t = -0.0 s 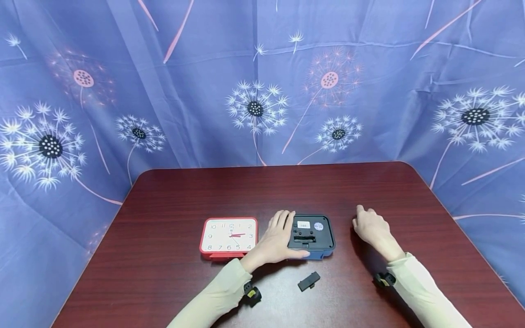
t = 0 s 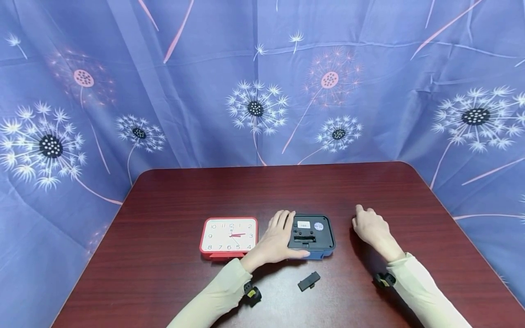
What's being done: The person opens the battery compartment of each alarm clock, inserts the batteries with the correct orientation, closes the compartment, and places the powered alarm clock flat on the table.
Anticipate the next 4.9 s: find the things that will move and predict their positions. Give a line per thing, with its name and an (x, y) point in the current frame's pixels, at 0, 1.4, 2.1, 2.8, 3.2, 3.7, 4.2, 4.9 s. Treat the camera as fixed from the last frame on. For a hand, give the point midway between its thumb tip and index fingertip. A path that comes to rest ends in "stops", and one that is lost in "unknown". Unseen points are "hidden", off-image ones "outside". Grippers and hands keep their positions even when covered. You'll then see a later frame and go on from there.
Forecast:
green and black battery: hidden (312, 228) (307, 239) (303, 239) stops
right hand: (360, 217) (312, 230) (313, 238) (311, 239) (312, 238) (316, 236) (316, 237) (312, 237)

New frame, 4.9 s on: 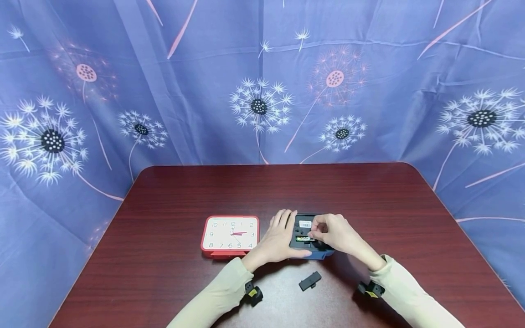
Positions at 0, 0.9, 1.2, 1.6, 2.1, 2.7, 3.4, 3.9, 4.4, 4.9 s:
black battery cover: (310, 281) (309, 282) (306, 281) (303, 277) (305, 256) (305, 238) (302, 238) (304, 238) stops
right hand: (314, 237) (315, 286) (312, 286) (305, 273) (306, 253) (311, 241) (307, 242) (314, 238) stops

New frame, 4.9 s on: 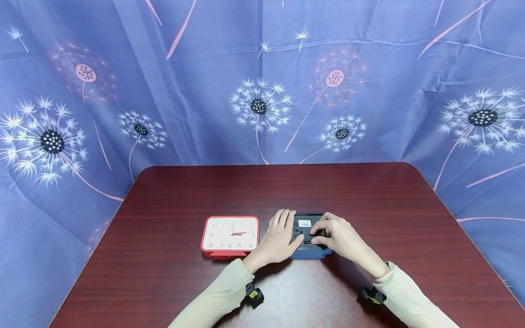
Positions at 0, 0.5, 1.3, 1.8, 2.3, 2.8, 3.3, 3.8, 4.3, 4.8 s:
blue alarm clock: (306, 234) (306, 234) (306, 234) (306, 234) (306, 234) (305, 235) (305, 235) (305, 233) (307, 232) (307, 220)
black battery cover: (307, 240) (307, 240) (307, 240) (306, 240) (307, 239) (306, 239) (307, 239) (306, 238) (307, 236) (304, 223)
right hand: (315, 239) (316, 241) (316, 228) (315, 228) (316, 227) (317, 233) (316, 233) (316, 232) (317, 229) (327, 212)

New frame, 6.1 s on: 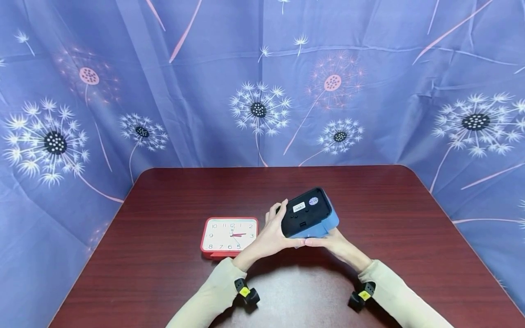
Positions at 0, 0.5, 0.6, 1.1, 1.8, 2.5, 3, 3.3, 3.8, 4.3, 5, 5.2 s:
blue alarm clock: (308, 215) (311, 213) (310, 213) (311, 217) (307, 225) (300, 226) (296, 223) (297, 218) (297, 214) (299, 211) (303, 215) (304, 217)
left hand: (299, 219) (301, 219) (302, 220) (304, 222) (302, 206) (299, 207) (293, 205) (288, 201) (284, 199) (288, 199) (288, 209) (288, 212)

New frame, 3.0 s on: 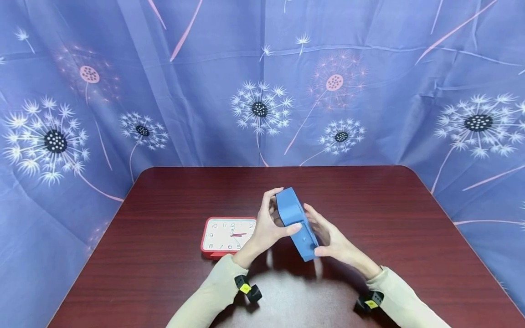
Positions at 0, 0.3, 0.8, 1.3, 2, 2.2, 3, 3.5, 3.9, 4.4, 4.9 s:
blue alarm clock: (297, 223) (298, 218) (298, 214) (300, 211) (303, 215) (305, 217) (306, 223) (307, 225) (307, 227) (307, 230) (307, 233)
left hand: (294, 205) (289, 202) (285, 199) (288, 199) (289, 209) (289, 213) (292, 225) (293, 225) (293, 226) (294, 232) (294, 235)
right hand: (311, 225) (313, 222) (313, 219) (317, 216) (322, 217) (322, 217) (321, 222) (321, 224) (321, 227) (320, 232) (321, 234)

